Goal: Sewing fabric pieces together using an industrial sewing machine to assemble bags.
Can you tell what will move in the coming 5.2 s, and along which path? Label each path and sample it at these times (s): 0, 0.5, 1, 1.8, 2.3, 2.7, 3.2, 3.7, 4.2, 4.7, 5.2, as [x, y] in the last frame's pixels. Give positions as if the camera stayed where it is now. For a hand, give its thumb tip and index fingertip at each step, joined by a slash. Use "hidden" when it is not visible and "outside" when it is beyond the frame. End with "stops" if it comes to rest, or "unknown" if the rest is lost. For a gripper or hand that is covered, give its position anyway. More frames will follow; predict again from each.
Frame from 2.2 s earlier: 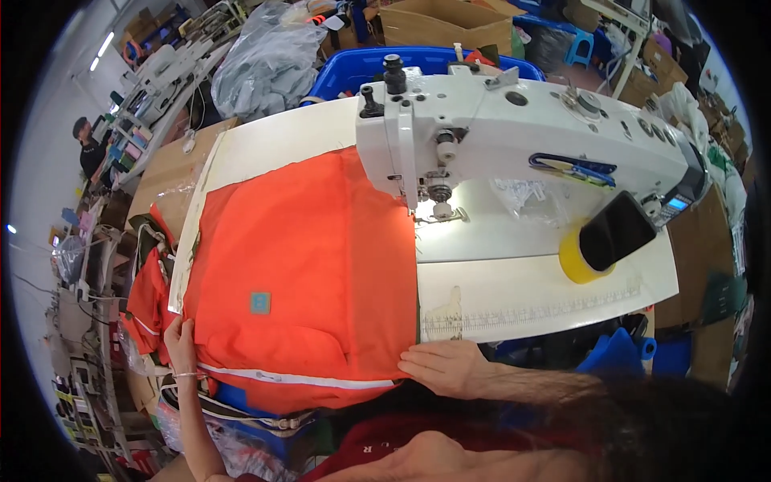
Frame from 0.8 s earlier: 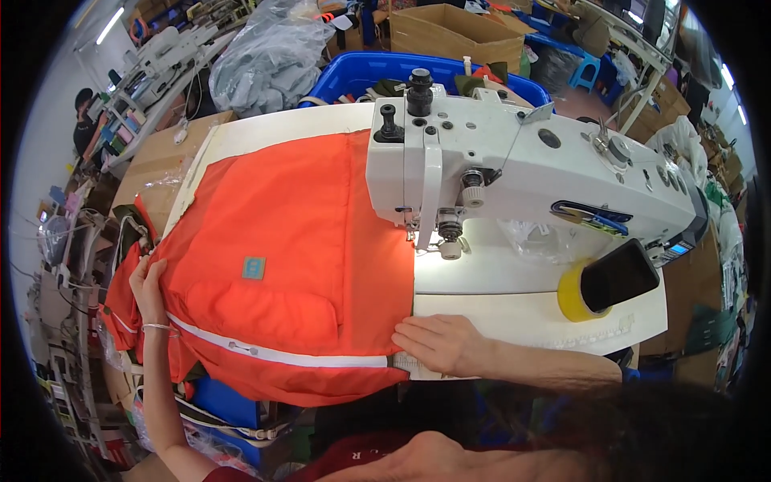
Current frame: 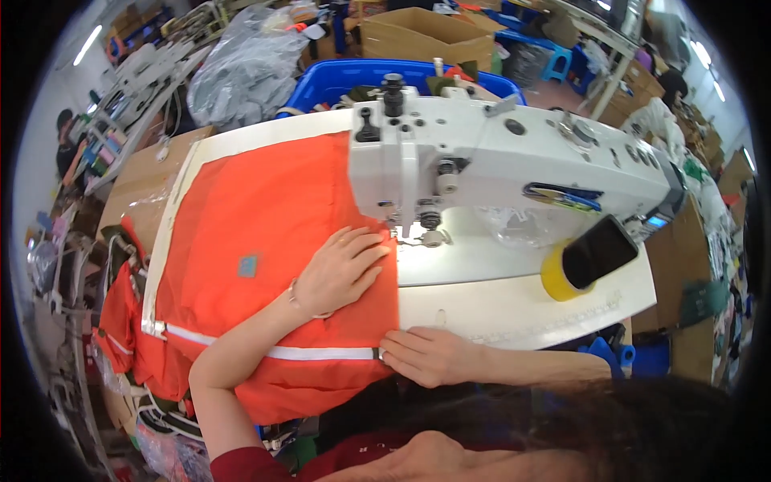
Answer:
small white label: hidden hidden hidden [497, 240] [389, 280] [375, 260] [381, 250] [384, 252] [387, 254] stops
left hand: [376, 269]/[382, 250] [376, 265]/[381, 249] [380, 264]/[382, 250] [379, 261]/[383, 249] [384, 270]/[389, 260] [352, 257]/[364, 254] [365, 267]/[376, 255] [372, 262]/[375, 252] [374, 261]/[380, 247] [372, 281]/[385, 260] [375, 280]/[383, 262]
right hand: [407, 363]/[392, 349] [513, 228]/[513, 222] [521, 223]/[528, 229] [501, 241]/[505, 239] [396, 282]/[397, 279] [408, 272]/[400, 260] [402, 294]/[389, 280] [397, 309]/[389, 295] [396, 307]/[387, 294] [393, 326]/[385, 314] [393, 326]/[388, 314]

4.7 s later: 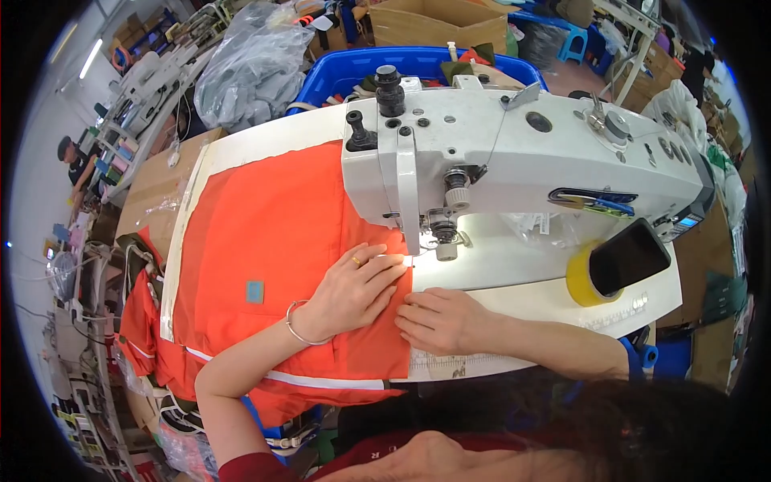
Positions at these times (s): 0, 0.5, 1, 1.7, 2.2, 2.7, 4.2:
small white label: [407, 260] [406, 261] hidden hidden hidden hidden [378, 222]
left hand: [389, 286]/[402, 265] [391, 286]/[400, 267] [392, 270]/[403, 248] [392, 269]/[401, 247] [392, 258]/[398, 243] [391, 257]/[394, 244] [200, 362]/[206, 348]
right hand: [411, 333]/[402, 322] [410, 333]/[405, 321] [409, 329]/[408, 317] [411, 327]/[407, 317] [460, 220]/[465, 207] [448, 226]/[453, 216] [428, 332]/[411, 322]

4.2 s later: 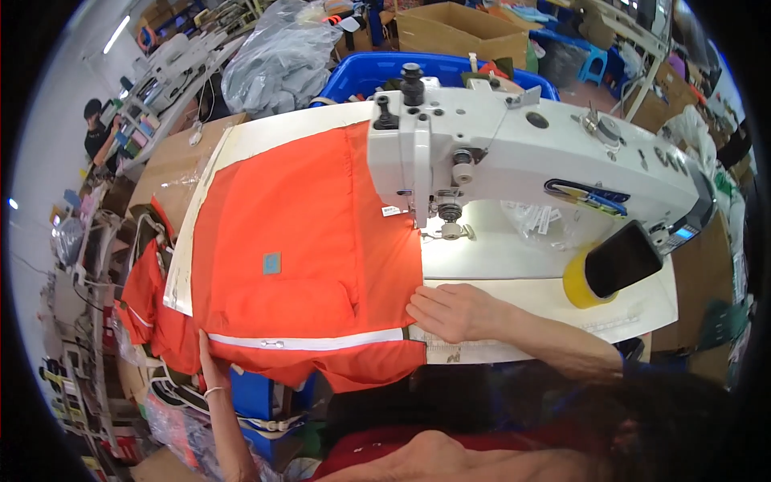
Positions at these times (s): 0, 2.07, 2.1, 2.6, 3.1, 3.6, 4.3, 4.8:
orange and olive green bag panel: [307, 255] [305, 239] [305, 238] [305, 239] [305, 242] [305, 243] [307, 237] [308, 233]
left hand: [200, 333]/[208, 322] [384, 274]/[405, 260] [385, 274]/[406, 259] [387, 273]/[407, 258] [388, 265]/[403, 247] [390, 260]/[407, 243] [394, 259]/[410, 243] [395, 242]/[409, 229]
right hand: [429, 320]/[414, 307] [426, 278]/[421, 264] [426, 278]/[420, 264] [427, 275]/[423, 260] [424, 276]/[420, 260] [426, 276]/[420, 254] [429, 266]/[420, 249] [430, 264]/[422, 246]

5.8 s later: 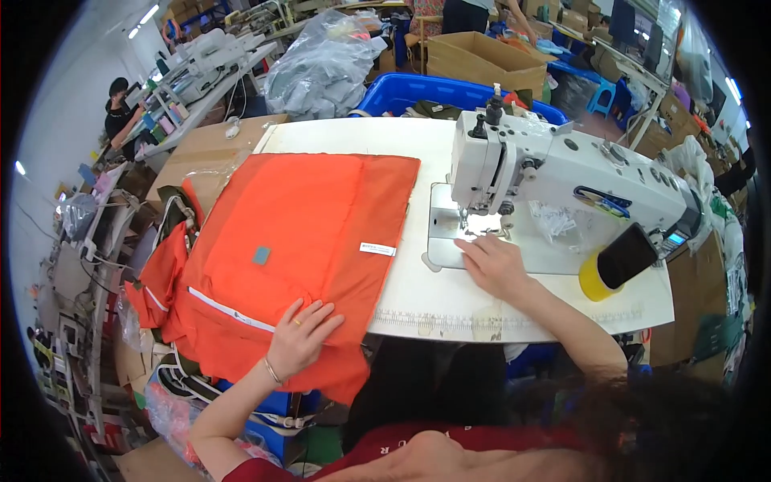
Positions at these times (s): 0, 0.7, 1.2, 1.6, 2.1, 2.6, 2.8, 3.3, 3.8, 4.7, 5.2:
orange and olive green bag panel: [301, 259] [299, 323] [325, 314] [328, 311] [326, 310] [325, 309] [324, 308] [327, 309] [327, 346] [333, 395] [338, 393]
small white label: [377, 249] [377, 249] [377, 249] [410, 330] [406, 328] [407, 334] [409, 333] [397, 388] stops
left hand: [321, 338]/[330, 312] [306, 401]/[330, 394] [402, 329]/[413, 302] [402, 336]/[394, 322] [397, 324]/[386, 316] [401, 329]/[399, 310] [402, 323]/[403, 302] [394, 299]/[411, 287] [332, 341]/[328, 346] [300, 366]/[301, 364] [325, 388]/[334, 375]
right hand: [465, 259]/[458, 245] [422, 267]/[406, 258] [445, 269]/[433, 260] [423, 362]/[431, 344] [410, 354]/[403, 357] [419, 333]/[420, 329] [425, 330]/[417, 334] [408, 355]/[407, 351] [418, 364]/[419, 356] [415, 372]/[420, 376] [419, 368]/[424, 368]

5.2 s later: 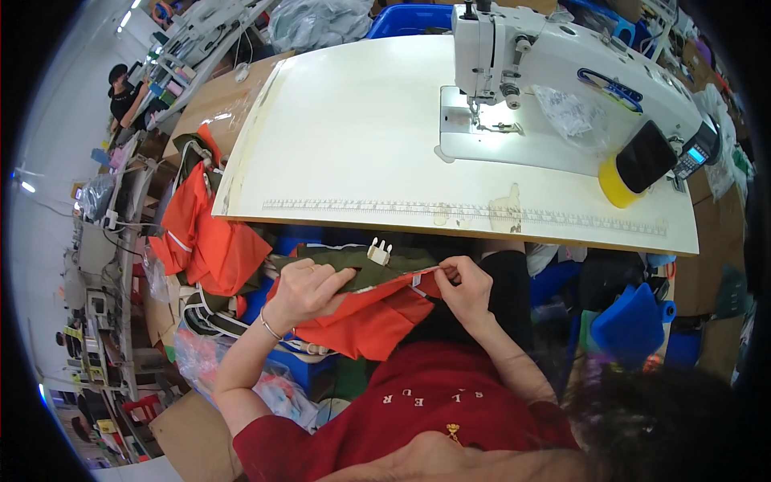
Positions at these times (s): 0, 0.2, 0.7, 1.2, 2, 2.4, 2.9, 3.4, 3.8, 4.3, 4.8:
orange and olive green bag panel: [355, 295] [353, 292] [349, 298] [338, 360] [331, 135] [349, 144] [351, 140] [365, 150] [369, 137] stops
left hand: [342, 290]/[349, 272] [371, 314]/[372, 301] [426, 350]/[421, 343] [405, 305]/[408, 299] [376, 23]/[355, 15] [436, 132]/[448, 119] [431, 135]/[444, 143] [445, 126]/[446, 105] [458, 127]/[460, 114] [460, 130]/[457, 118] [465, 167]/[449, 157]
right hand: [439, 270]/[444, 269] [442, 274]/[439, 282] [413, 314]/[418, 305] [407, 394]/[411, 381] [426, 180]/[429, 161] [448, 200]/[437, 177] [439, 185]/[422, 161] [473, 202]/[460, 179] [478, 195]/[467, 171] [478, 193]/[474, 178] [472, 184]/[478, 174]

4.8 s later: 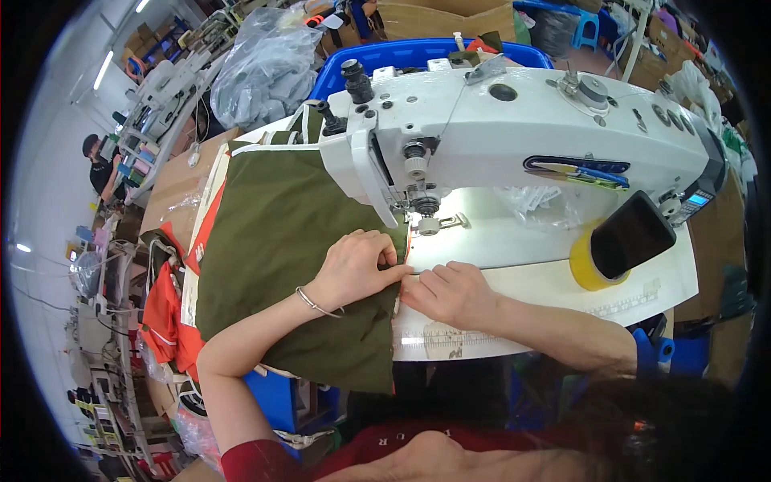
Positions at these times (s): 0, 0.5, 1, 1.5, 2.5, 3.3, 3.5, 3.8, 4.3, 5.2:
left hand: [402, 272]/[382, 264] [399, 276]/[382, 263] [396, 271]/[380, 265] [389, 265]/[383, 267] [392, 264]/[385, 264] [391, 253]/[388, 255] [393, 254]/[391, 255] [395, 255]/[393, 256] [400, 262]/[399, 258] [392, 265]/[410, 248]
right hand: [410, 295]/[414, 286] [421, 276]/[416, 264] [420, 278]/[420, 271] [415, 276]/[405, 262] [410, 260]/[414, 271] [410, 257]/[417, 267] [406, 257]/[415, 267] [416, 260]/[417, 252] [416, 283]/[415, 272] [420, 277]/[415, 261]

